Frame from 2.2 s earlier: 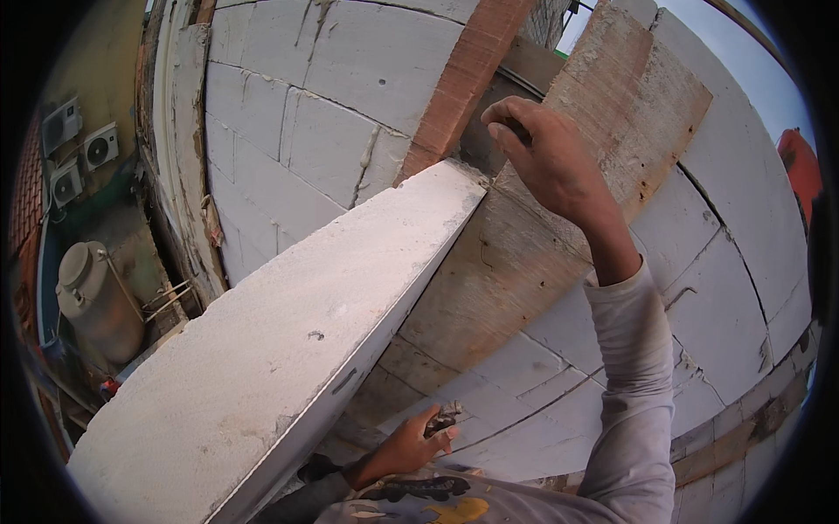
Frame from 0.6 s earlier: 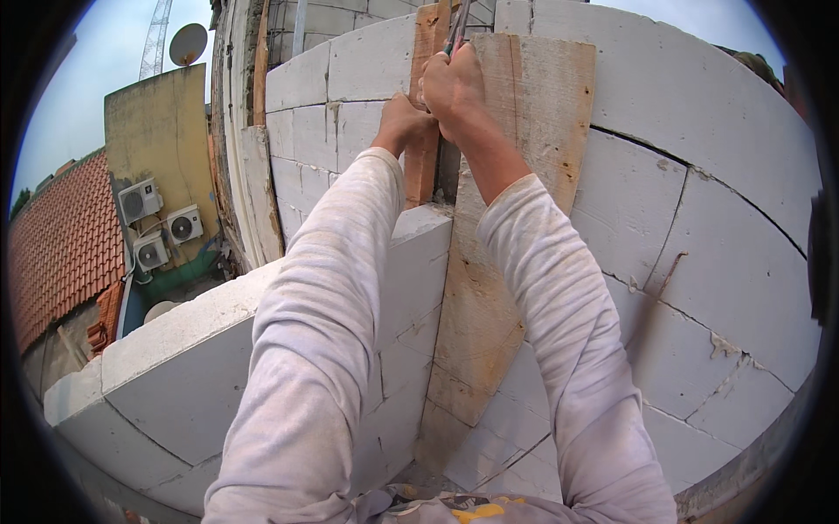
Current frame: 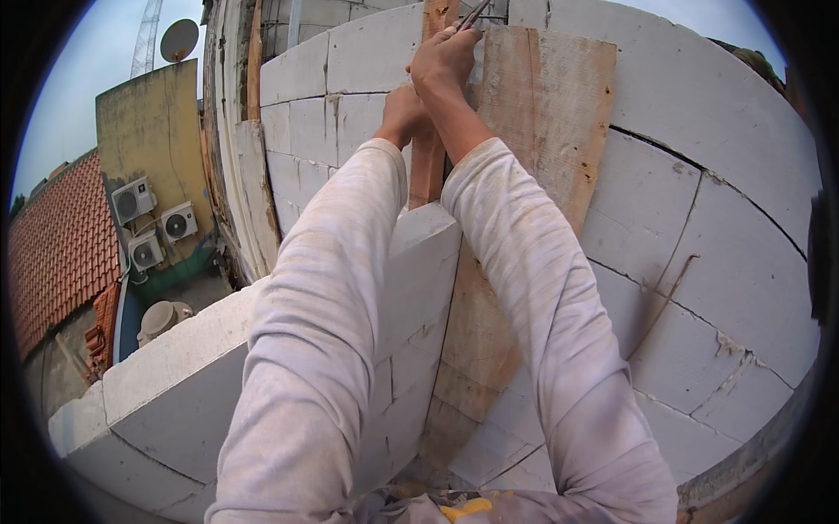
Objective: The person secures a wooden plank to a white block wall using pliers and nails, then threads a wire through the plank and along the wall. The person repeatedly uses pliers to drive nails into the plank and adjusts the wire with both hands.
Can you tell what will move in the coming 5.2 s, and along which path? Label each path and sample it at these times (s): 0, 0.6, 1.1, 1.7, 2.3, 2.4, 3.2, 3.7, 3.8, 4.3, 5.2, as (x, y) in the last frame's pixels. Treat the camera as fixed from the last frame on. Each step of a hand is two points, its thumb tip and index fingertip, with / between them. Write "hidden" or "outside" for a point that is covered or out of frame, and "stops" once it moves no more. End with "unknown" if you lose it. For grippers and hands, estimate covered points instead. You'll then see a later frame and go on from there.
metal pincer pliers with green handles: (469, 18) (453, 32) (451, 34) (449, 37) (468, 33) (457, 35) (452, 34) (462, 38) (449, 45) (459, 34) (449, 32)
left hand: (447, 105)/(427, 98) (448, 106)/(419, 100) (447, 107)/(416, 102) (454, 107)/(422, 100) (443, 111)/(419, 100) (447, 105)/(425, 98) (439, 100)/(421, 94) (438, 114)/(421, 94) (441, 108)/(423, 94) (429, 104)/(412, 96) (445, 104)/(421, 94)
right hand: (451, 26)/(449, 35) (434, 37)/(429, 47) (440, 40)/(434, 49) (436, 44)/(430, 52) (449, 34)/(440, 46) (446, 40)/(437, 52) (436, 41)/(428, 53) (438, 46)/(426, 53) (437, 48)/(424, 55) (436, 38)/(424, 51) (431, 36)/(417, 47)

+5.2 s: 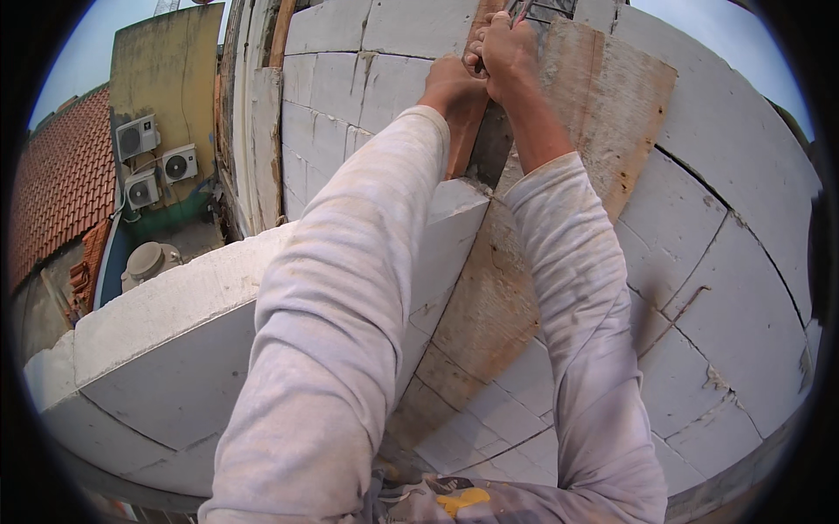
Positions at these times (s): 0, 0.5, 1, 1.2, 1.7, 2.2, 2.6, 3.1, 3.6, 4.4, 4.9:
metal pincer pliers with green handles: (519, 13) (654, 10) (669, 33) (629, 32) (555, 7) (655, 137) (653, 247) (603, 318) (609, 320) (616, 306) (618, 310)
left hand: (492, 84)/(468, 68) (497, 69)/(450, 58) (554, 169)/(518, 135) (555, 169)/(519, 136) (533, 139)/(514, 115) (499, 138)/(492, 120) (477, 183)/(478, 174) (566, 259)/(579, 244) (571, 253)/(575, 246) stops
right hand: (499, 12)/(481, 20) (640, 39)/(640, 54) (655, 61)/(652, 66) (617, 57)/(610, 56) (536, 17)/(530, 12) (637, 147)/(626, 128) (639, 264)/(627, 247) (612, 340)/(601, 319) (627, 330)/(611, 319) (617, 351)/(629, 333) (623, 338)/(623, 344)

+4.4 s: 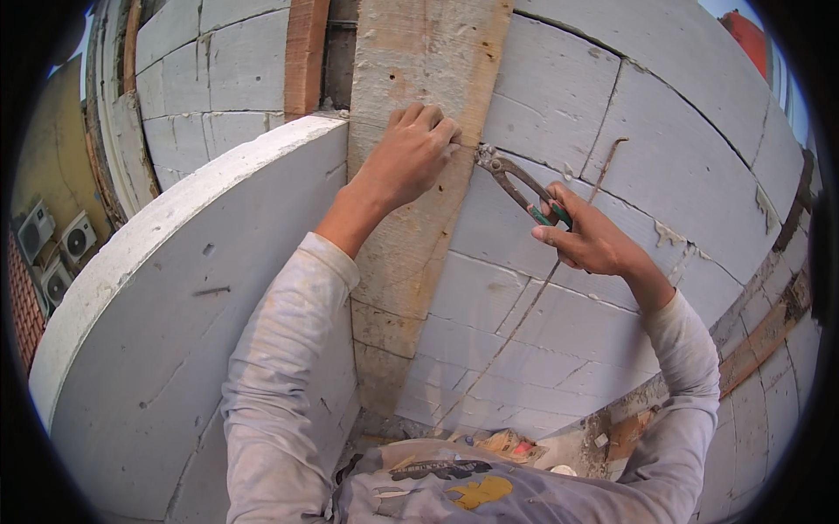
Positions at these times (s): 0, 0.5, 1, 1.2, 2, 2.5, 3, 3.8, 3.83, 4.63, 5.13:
metal pincer pliers with green handles: (523, 187) (527, 190) (534, 188) (529, 200) (521, 210) (508, 212) outside hidden hidden hidden hidden
left hand: (453, 145)/(449, 135) (452, 148)/(451, 139) (463, 153)/(456, 146) (462, 154)/(457, 148) (441, 53)/(431, 47) (333, 3)/(293, 5) (338, 9)/outside (331, 3)/outside stops
right hand: (544, 233)/(550, 211) (545, 216)/(547, 225) (552, 218)/(559, 201) (550, 221)/(539, 205) (544, 230)/(529, 216) (522, 244)/(513, 208) outside outside outside outside outside

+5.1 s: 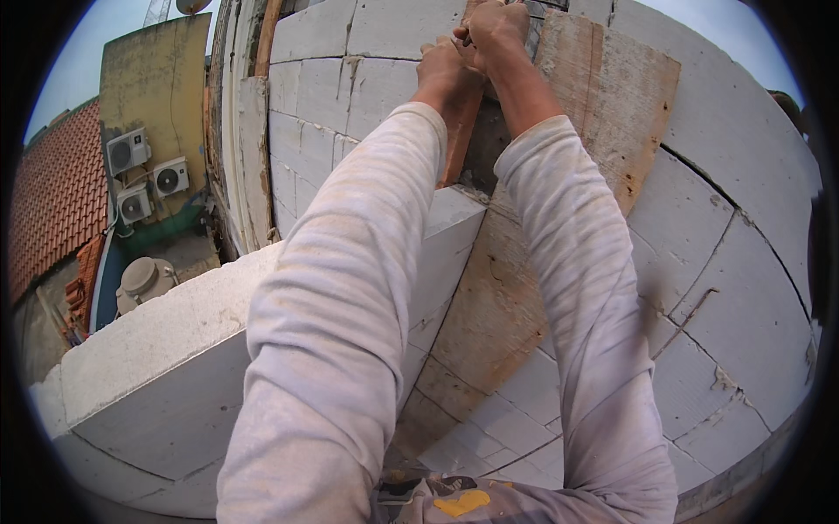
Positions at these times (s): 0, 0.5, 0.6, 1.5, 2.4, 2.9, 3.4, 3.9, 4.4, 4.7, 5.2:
metal pincer pliers with green handles: hidden hidden hidden hidden (694, 102) (714, 423) outside outside outside outside (448, 506)
left hand: (482, 69)/(446, 45) (487, 69)/(445, 44) (487, 69)/(445, 45) (490, 77)/(445, 45) (483, 69)/(443, 59) (465, 77)/(444, 75) (559, 338)/(557, 318) (446, 423)/(447, 416) (480, 414)/(490, 384) (491, 364)/(504, 343) (413, 216)/(401, 210)
right hand: outside outside outside outside/(479, 4) (691, 116)/(657, 91) (703, 430)/(697, 403) outside outside outside outside (450, 510)/(452, 510)

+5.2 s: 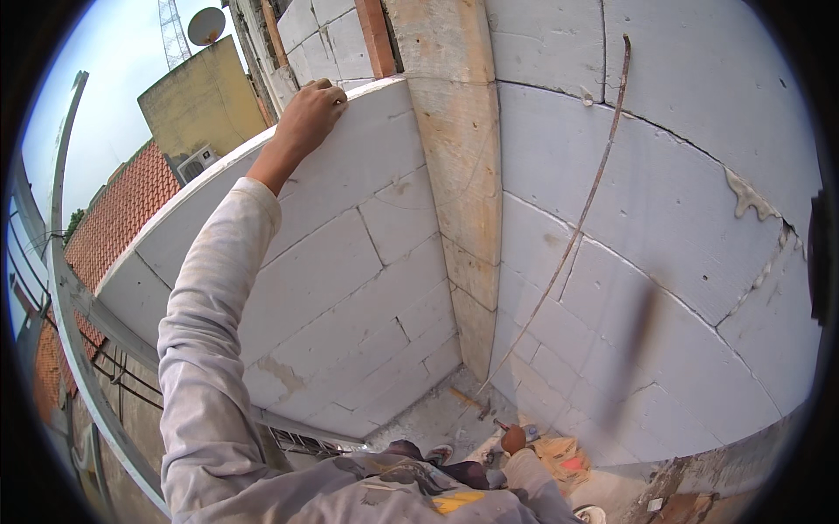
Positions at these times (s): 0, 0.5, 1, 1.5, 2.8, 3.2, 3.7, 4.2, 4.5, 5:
thin white string line: hidden (437, 150) (485, 88) (472, 58) (472, 45) (468, 30) (461, 24) (457, 6) (456, 5) (472, 48)
left hand: (343, 102)/(339, 102) (361, 108)/(364, 103) (392, 93)/(396, 92) (387, 90)/(390, 88) (390, 92)/(395, 91) (394, 94)/(397, 93) (396, 89)/(399, 88) (400, 77)/(401, 78) stops
right hand: (503, 432)/(506, 432) (480, 218)/(486, 212) (565, 97)/(551, 101) outside outside outside outside outside outside outside/(588, 11)

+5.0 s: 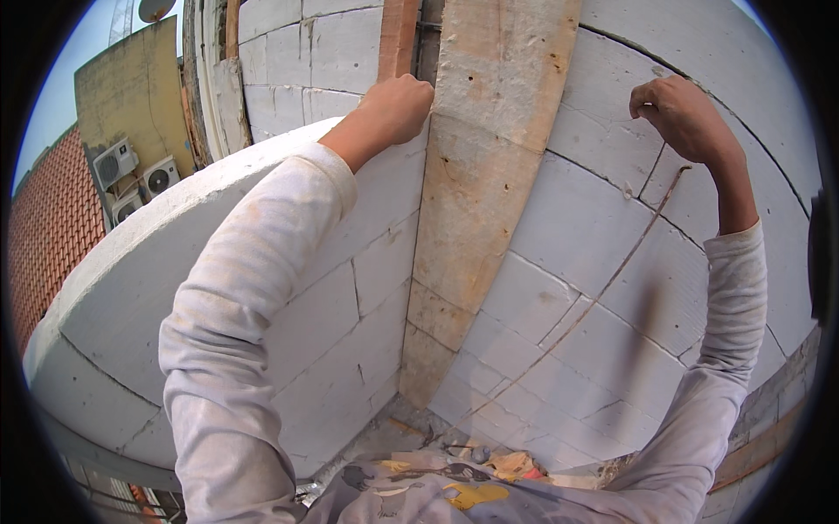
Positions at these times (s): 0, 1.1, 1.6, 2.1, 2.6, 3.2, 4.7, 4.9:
thin white string line: (524, 105) (515, 49) (306, 194) (279, 243) (279, 260) (290, 301) (287, 300) (294, 306)
left hand: (411, 109)/(410, 111) (416, 110)/(411, 113) (436, 133)/(434, 137) (420, 160)/(419, 159) (421, 163)/(421, 157) (422, 178)/(419, 175) (413, 179)/(412, 169) (417, 178)/(413, 168)
right hand: (645, 101)/(644, 111) outside outside outside outside outside (456, 78)/(456, 77) (452, 75)/(453, 76)

